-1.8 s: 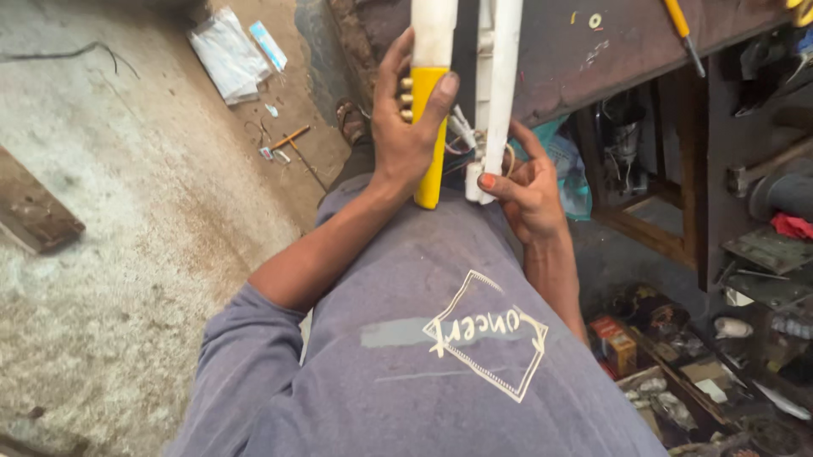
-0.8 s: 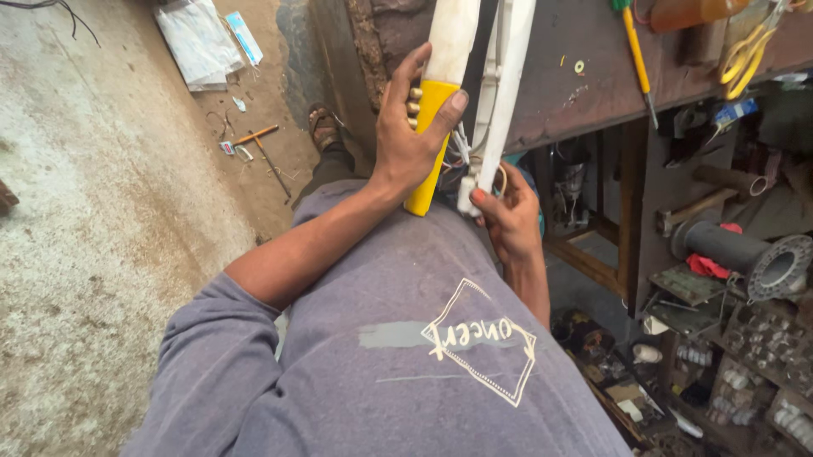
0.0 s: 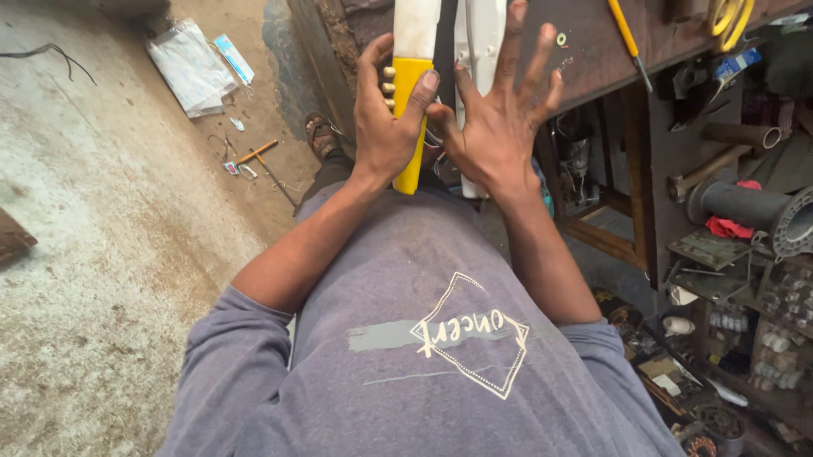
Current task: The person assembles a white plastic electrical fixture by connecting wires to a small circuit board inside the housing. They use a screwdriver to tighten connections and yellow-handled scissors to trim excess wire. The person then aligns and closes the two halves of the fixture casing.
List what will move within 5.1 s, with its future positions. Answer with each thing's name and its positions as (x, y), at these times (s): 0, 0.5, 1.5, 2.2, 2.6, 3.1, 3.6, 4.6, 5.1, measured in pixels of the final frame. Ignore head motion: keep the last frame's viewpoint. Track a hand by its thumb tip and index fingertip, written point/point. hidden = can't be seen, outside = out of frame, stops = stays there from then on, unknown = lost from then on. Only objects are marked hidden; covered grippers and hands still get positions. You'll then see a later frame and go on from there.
white casing half with yellow panel and switches: (414, 63) (415, 69) (413, 74) (417, 43) (397, 13) (395, 3) stops
plain white casing half with grey cable: (481, 53) (484, 62) (476, 69) (481, 83) (496, 79) stops
left hand: (430, 80)/(388, 38) (431, 88)/(394, 48) (429, 93)/(394, 56) (437, 85)/(438, 40) (449, 78)/(455, 74) (456, 79)/(465, 75) (467, 73)/(465, 63) (469, 65)/(464, 58) (462, 63)/(456, 67)
right hand: (435, 114)/(460, 70) (430, 125)/(451, 91) (438, 146)/(463, 89) (472, 173)/(497, 142) (491, 169)/(515, 145) (497, 167)/(519, 142) (495, 166)/(519, 143) (493, 167)/(519, 143) (489, 170)/(516, 143)

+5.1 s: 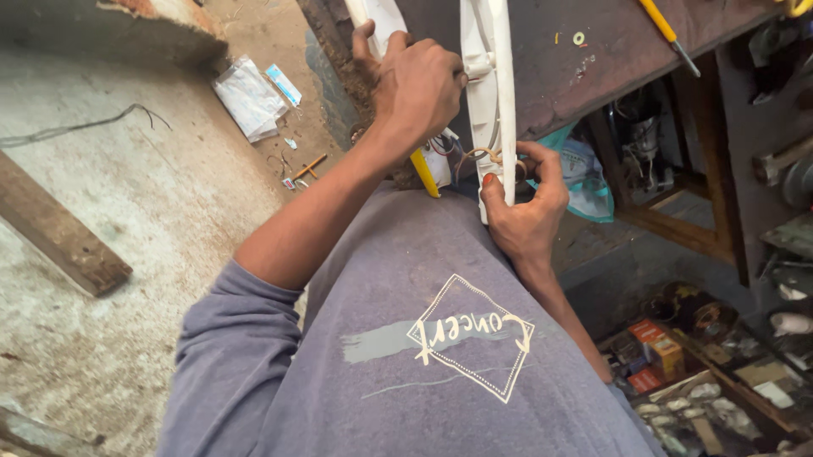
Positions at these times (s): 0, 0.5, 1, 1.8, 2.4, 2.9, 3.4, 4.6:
white casing half with yellow panel and switches: (385, 30) (392, 23) (429, 148) (412, 70) (405, 88) (418, 90) (413, 139) (422, 75)
plain white casing half with grey cable: (489, 84) (488, 80) (482, 82) (506, 72) (499, 82) (482, 84) (487, 77) (464, 76)
left hand: (457, 74)/(453, 78) (447, 62)/(449, 65) (435, 52)/(435, 28) (402, 55)/(361, 8) (395, 71)/(374, 47) (408, 80)/(385, 37) (430, 91)/(419, 74) (410, 50)/(392, 53)
right hand: (491, 176)/(516, 146) (485, 175)/(510, 146) (486, 181)/(491, 143) (491, 167)/(534, 126) (523, 157)/(513, 126) (490, 170)/(498, 124) (503, 166)/(505, 121) (446, 168)/(477, 125)

